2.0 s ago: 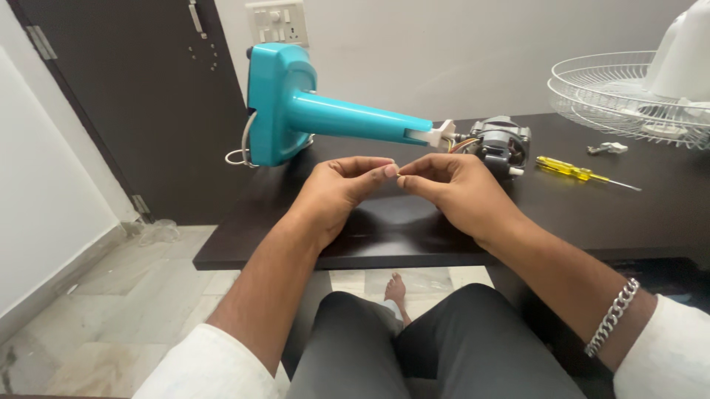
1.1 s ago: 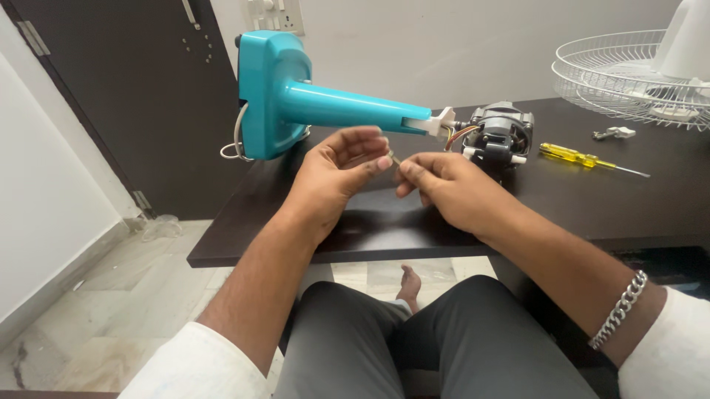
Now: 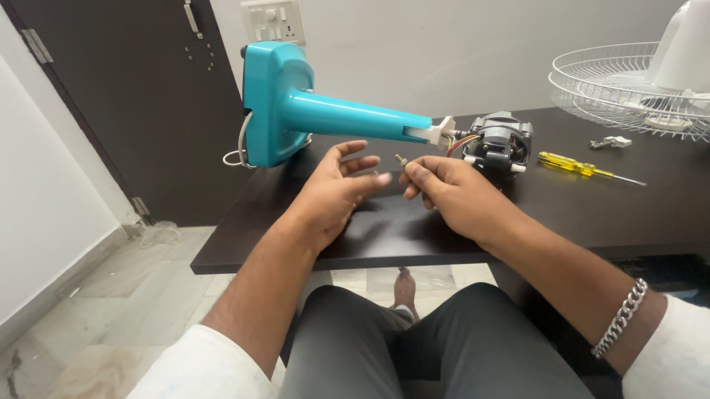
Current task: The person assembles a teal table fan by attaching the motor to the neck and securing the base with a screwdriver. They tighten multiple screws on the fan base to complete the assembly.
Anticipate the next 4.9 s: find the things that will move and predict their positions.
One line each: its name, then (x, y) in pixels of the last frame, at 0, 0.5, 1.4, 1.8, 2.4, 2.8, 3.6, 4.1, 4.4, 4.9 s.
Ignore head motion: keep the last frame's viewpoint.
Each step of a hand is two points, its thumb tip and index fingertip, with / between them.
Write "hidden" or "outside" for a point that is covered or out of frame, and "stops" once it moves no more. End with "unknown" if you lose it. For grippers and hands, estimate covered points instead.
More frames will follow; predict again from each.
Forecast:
small metal bolt with nut: (402, 161) (398, 164) (471, 123) (651, 89) (631, 143) hidden hidden hidden (641, 155) (641, 155)
yellow screwdriver: (586, 170) (586, 170) (586, 170) (586, 170) (586, 170) (586, 170) (567, 138) (544, 116) (546, 103) (556, 96)
fan motor with white bracket: (499, 143) (499, 143) (499, 143) (499, 143) (499, 143) (499, 143) (499, 143) (499, 143) (505, 152) (514, 152)
left hand: (386, 176)/(365, 145) (391, 167)/(368, 151) (404, 167)/(391, 158) (444, 113)/(431, 106) (449, 75)/(437, 67) (452, 87)/(444, 79) (410, 151)/(398, 158) (403, 97)/(411, 125) (406, 105)/(411, 122) (384, 104)/(392, 123)
right hand: (409, 169)/(398, 184) (404, 171)/(399, 193) (485, 136)/(469, 133) (667, 102)/(671, 96) (645, 150)/(645, 144) (626, 147)/(640, 139) (586, 144)/(591, 152) (526, 118)/(546, 128) (497, 137)/(552, 119) (519, 135)/(571, 110)

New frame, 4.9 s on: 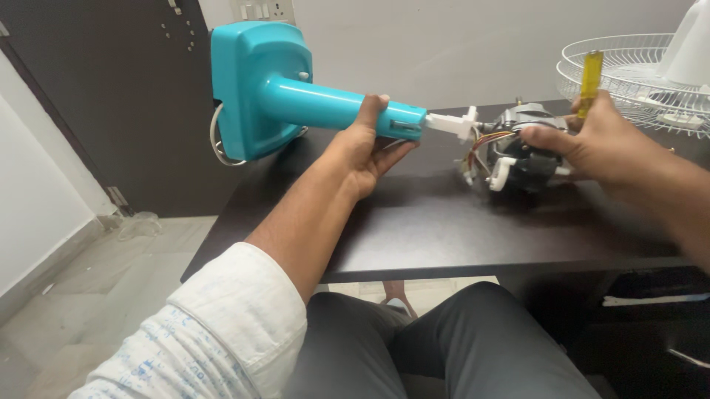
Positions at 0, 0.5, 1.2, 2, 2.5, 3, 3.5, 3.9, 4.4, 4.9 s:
yellow screwdriver: (588, 91) (593, 76) (575, 80) (530, 77) (485, 72) (498, 40) (533, 111) (518, 115) (553, 97) (637, 51)
teal fan stand with black underside: (280, 99) (293, 114) (291, 124) (292, 123) (321, 133) (392, 128) (407, 138) (416, 144) (475, 128) (485, 118)
fan motor with white bracket: (524, 150) (535, 140) (527, 139) (503, 122) (471, 106) (458, 107) (458, 107) hidden hidden hidden
left hand: (384, 94)/(392, 114) (403, 117)/(406, 126) (391, 151)/(387, 169) (266, 120)/(235, 75) (310, 133)/(269, 54) (357, 142)/(364, 77) (349, 136)/(322, 73) (356, 152)/(339, 101) (363, 155)/(372, 117) (368, 122)/(392, 67)
right hand: (524, 130)/(577, 105) (532, 116)/(561, 100) (520, 143)/(573, 96) (518, 145)/(542, 97) (510, 114)/(494, 78) (498, 79)/(507, 53) (504, 139)/(548, 123) (520, 146)/(513, 133) (532, 106)/(527, 113) (589, 94)/(613, 107)

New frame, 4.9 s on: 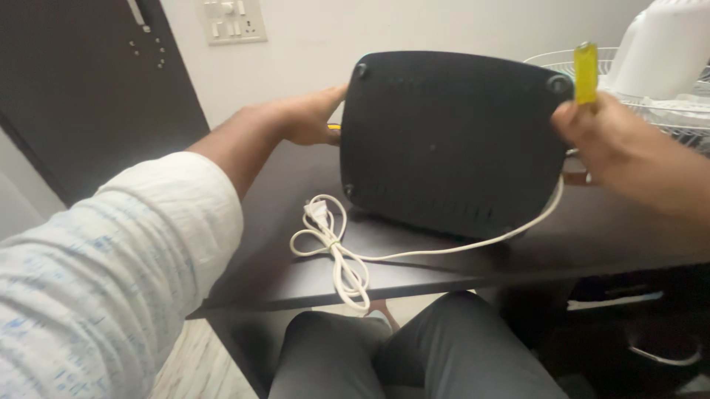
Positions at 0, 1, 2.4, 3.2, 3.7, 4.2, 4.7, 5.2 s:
yellow screwdriver: (586, 94) (572, 95) (507, 223) (520, 135) (500, 118) (512, 99) (516, 48) (426, 148)
teal fan stand with black underside: (453, 144) (452, 117) (406, 126) (398, 122) (399, 126) (400, 125) (396, 126) (404, 127)
white bundled power cord: (335, 248) (335, 248) (477, 267) (495, 183) (499, 164) (498, 151) stops
left hand: (344, 142)/(366, 87) (391, 130)/(400, 112) (351, 160)/(332, 108) (337, 156)/(325, 112) (337, 158)/(314, 115) (353, 146)/(324, 114) (349, 125)/(330, 104) (350, 119)/(335, 92)
right hand: (553, 115)/(578, 125) (525, 139)/(546, 118) (518, 255)/(487, 233) (499, 151)/(536, 166) (493, 152)/(507, 148) (513, 120)/(526, 113) (492, 48)/(492, 56) (400, 144)/(407, 136)

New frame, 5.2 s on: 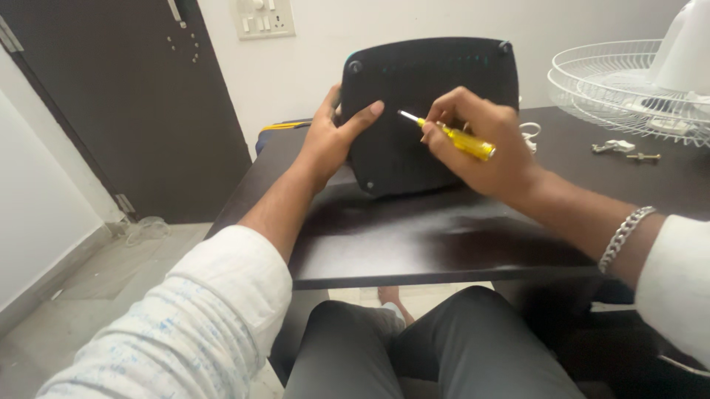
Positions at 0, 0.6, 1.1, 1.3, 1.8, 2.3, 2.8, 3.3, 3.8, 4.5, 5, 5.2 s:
yellow screwdriver: (453, 135) (457, 165) (461, 161) (452, 158) (464, 116) (419, 82) (410, 93) (403, 79) (400, 73) (385, 74) (373, 66) (373, 61)
teal fan stand with black underside: (430, 115) (442, 119) (445, 124) (442, 124) (449, 121) (438, 126) (437, 127) (436, 125) (435, 126) (433, 130) (438, 125) (437, 125)
left hand: (378, 106)/(363, 80) (380, 103)/(372, 88) (360, 86)/(375, 94) (356, 85)/(374, 96) (352, 79)/(372, 93) (360, 77)/(361, 46) (369, 81)/(362, 51) (369, 78)/(361, 49) (370, 77)/(361, 48) (365, 85)/(371, 65) stops
right hand: (427, 131)/(434, 123) (422, 171)/(447, 153) (433, 168)/(450, 153) (437, 166)/(446, 148) (450, 118)/(466, 106) (405, 82)/(425, 65) (398, 101)/(410, 86) (390, 90)/(392, 70) (393, 86)/(391, 63) (368, 92)/(376, 66) (356, 83)/(371, 55) (362, 72)/(371, 39)

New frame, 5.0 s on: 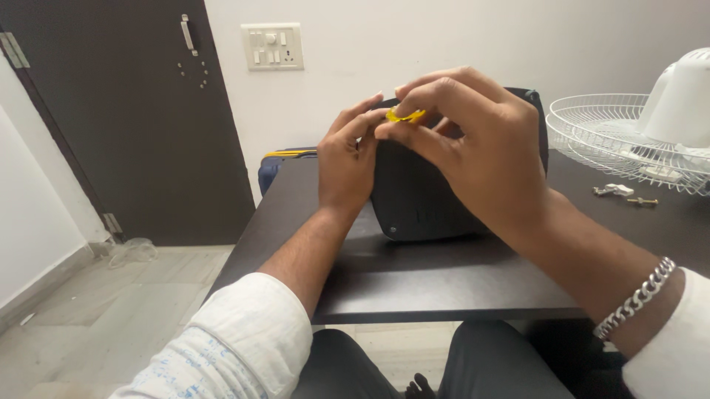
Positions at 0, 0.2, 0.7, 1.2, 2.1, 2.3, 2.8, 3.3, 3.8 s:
right hand: (386, 128)/(402, 104) (391, 118)/(403, 89) (388, 128)/(393, 102) (390, 143)/(391, 109) (385, 143)/(384, 102) (393, 135)/(386, 96) (384, 133)/(373, 92) (396, 120)/(381, 93) (392, 123)/(387, 89)

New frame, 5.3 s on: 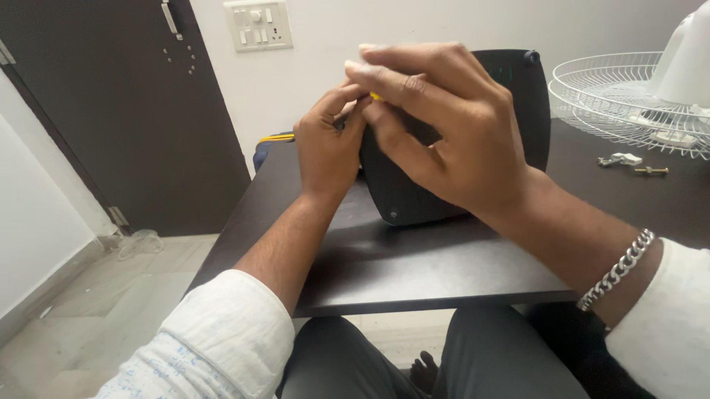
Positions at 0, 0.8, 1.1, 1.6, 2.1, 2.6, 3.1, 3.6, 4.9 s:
yellow screwdriver: (375, 96) (383, 119) (383, 97) (381, 103) (376, 91) (361, 99) (344, 90) hidden hidden
teal fan stand with black underside: (453, 140) (453, 138) (453, 137) (452, 139) (450, 139) (442, 141) (429, 143) (431, 142) (435, 142)
left hand: (368, 99)/(369, 77) (377, 102)/(370, 74) (375, 100)/(364, 77) (373, 101)/(368, 76) (371, 97)/(372, 83) (356, 102)/(356, 80) (337, 101)/(339, 83) (335, 102)/(340, 85) (346, 103)/(340, 91)
right hand: (370, 107)/(360, 76) (358, 132)/(362, 93) (374, 114)/(372, 71) (367, 116)/(365, 78) (371, 108)/(360, 60) (359, 113)/(348, 77) (347, 98)/(321, 64) (335, 95)/(311, 61) (322, 106)/(300, 73)

